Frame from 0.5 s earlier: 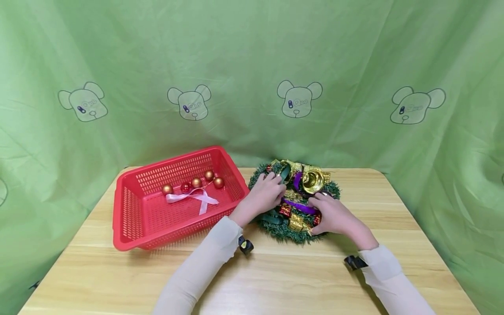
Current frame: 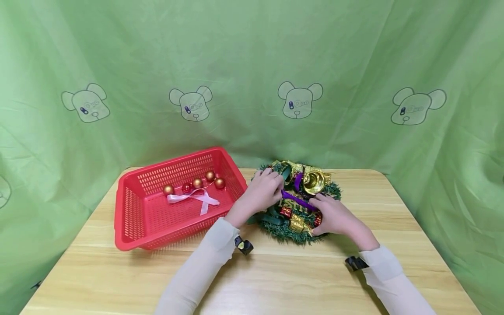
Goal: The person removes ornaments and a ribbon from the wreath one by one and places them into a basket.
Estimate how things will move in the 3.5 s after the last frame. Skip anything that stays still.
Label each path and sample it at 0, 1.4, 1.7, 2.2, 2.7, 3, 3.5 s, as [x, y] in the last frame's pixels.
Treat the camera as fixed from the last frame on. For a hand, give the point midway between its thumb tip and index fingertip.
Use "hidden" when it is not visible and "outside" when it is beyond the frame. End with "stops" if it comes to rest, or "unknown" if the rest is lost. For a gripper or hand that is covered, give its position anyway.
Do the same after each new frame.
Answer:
purple ribbon: [296, 199] [285, 183] [279, 179] [267, 173] [260, 169] [260, 168] [234, 158]
left hand: [291, 188] [275, 165] [266, 161] [247, 149] [235, 143] [235, 138] [219, 113]

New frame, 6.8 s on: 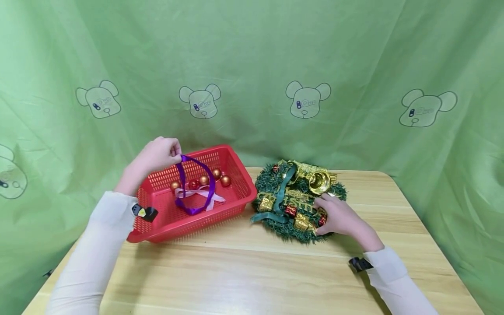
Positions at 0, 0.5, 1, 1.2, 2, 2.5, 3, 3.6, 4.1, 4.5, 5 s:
purple ribbon: [195, 186] [196, 187] [196, 188] [196, 189] [196, 196] stops
left hand: [192, 157] [191, 156] [198, 157] [200, 160] [198, 177] [199, 174] [199, 174] [213, 169] [238, 173] [264, 183] [287, 186]

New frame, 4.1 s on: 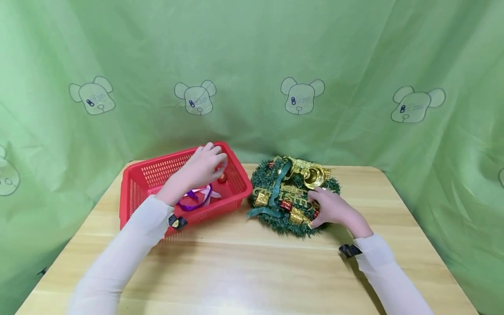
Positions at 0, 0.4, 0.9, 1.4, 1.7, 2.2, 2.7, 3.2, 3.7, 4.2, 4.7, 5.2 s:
dark green ribbon: [275, 190] [275, 190] [275, 190] [275, 190] [279, 182] [278, 184] [277, 185] [278, 185] [279, 186] [278, 186] [280, 185] [282, 182]
left hand: [234, 168] [260, 178] [282, 181] [294, 189] [292, 200] [287, 202] [286, 201] [284, 199] [285, 196] [285, 196] [286, 193] [288, 188]

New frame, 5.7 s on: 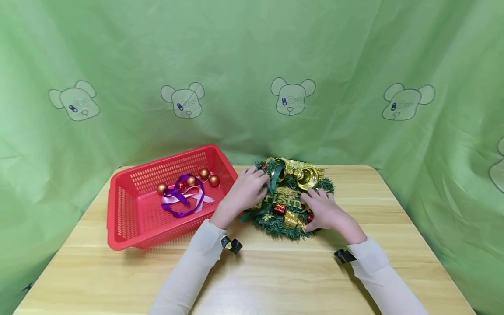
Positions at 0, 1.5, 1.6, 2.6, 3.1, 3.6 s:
dark green ribbon: [274, 180] [265, 177] [265, 177] [296, 191] [278, 183] [283, 185]
left hand: [279, 185] [266, 167] [266, 166] [309, 174] [292, 161] [296, 161]

